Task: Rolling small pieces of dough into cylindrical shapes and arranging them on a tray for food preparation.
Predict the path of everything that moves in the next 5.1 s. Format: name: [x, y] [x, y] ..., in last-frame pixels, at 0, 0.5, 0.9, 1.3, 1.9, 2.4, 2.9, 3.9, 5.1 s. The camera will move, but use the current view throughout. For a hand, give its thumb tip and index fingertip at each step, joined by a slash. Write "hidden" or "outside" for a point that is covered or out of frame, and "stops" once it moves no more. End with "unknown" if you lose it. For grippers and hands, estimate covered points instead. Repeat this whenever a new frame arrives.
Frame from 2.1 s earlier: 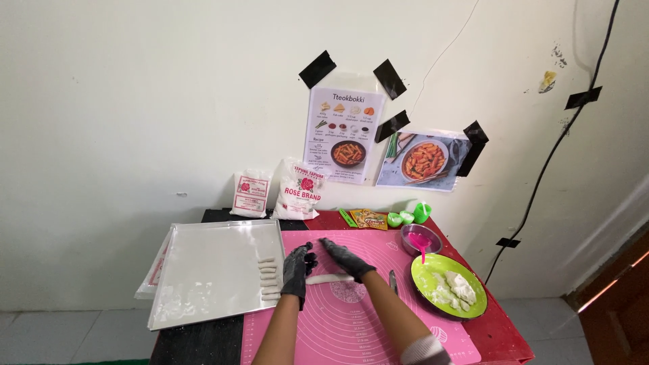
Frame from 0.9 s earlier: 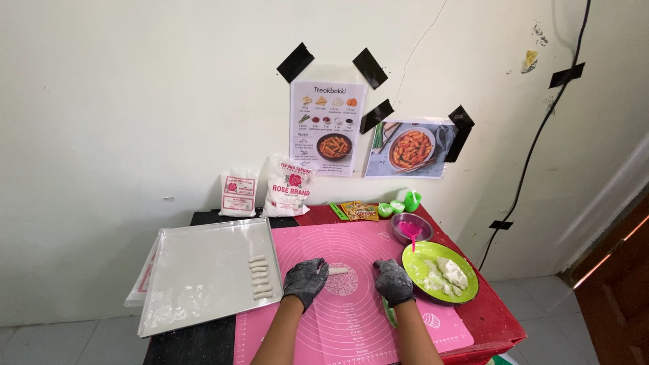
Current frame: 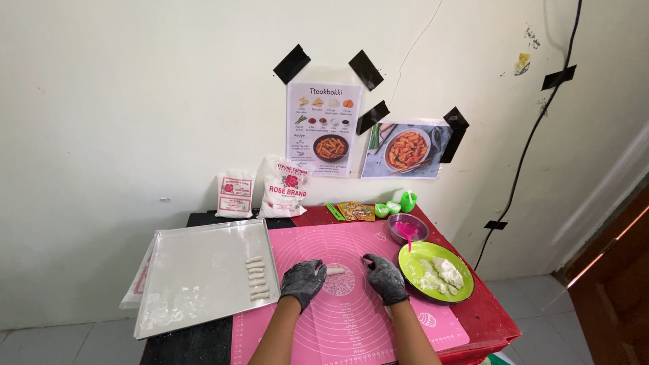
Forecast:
green-handled knife: [384, 298] [377, 287] [383, 255] [378, 246] [362, 247] [334, 286] [330, 295] [328, 298] [333, 285]
left hand: [325, 265]/[321, 266] [325, 266]/[322, 265] [326, 267]/[322, 263] [324, 265]/[321, 271] [312, 253]/[310, 248] [306, 267]/[309, 250] [301, 270]/[305, 252] [314, 275]/[314, 271] [311, 276]/[316, 272]
right hand: [366, 259]/[364, 256] [354, 266]/[357, 258] [385, 243]/[386, 232] [376, 246]/[375, 239] [354, 256]/[357, 256] [330, 282]/[337, 294] [325, 292]/[341, 303] [319, 297]/[335, 308] [325, 280]/[341, 295]

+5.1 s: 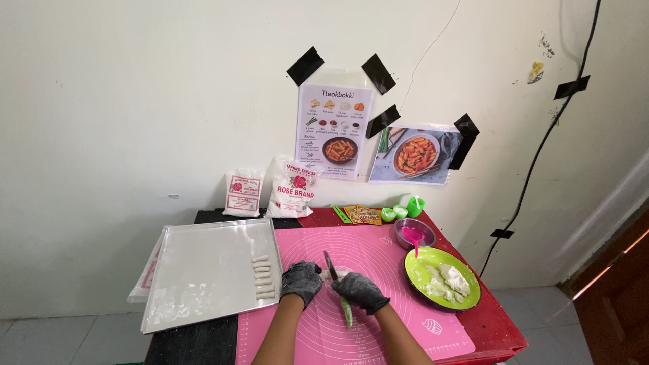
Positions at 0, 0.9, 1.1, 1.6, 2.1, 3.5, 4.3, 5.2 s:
green-handled knife: [338, 286] [374, 271] [376, 270] stops
left hand: [316, 277]/[321, 272] [318, 259]/[315, 265] [323, 260]/[320, 270] [325, 263]/[321, 271] [323, 262]/[317, 275] [326, 266]/[324, 277] [328, 277]/[324, 265] [335, 279]/[337, 271]
right hand: [329, 281]/[345, 296] [369, 264]/[376, 270] [372, 266]/[379, 268] [375, 267]/[379, 267] [361, 263]/[357, 262] [346, 277]/[340, 272] [348, 273]/[345, 267] [333, 278]/[333, 271]

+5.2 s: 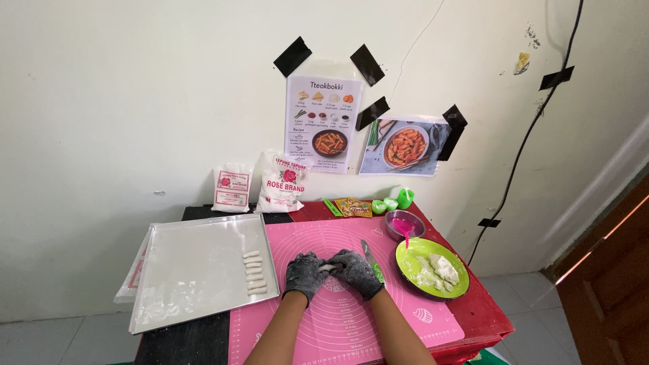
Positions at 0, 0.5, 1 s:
left hand: [326, 271]/[329, 263] [321, 270]/[318, 264] [309, 254]/[301, 265]
right hand: [325, 270]/[325, 263] [341, 263]/[335, 261] [335, 262]/[331, 257]

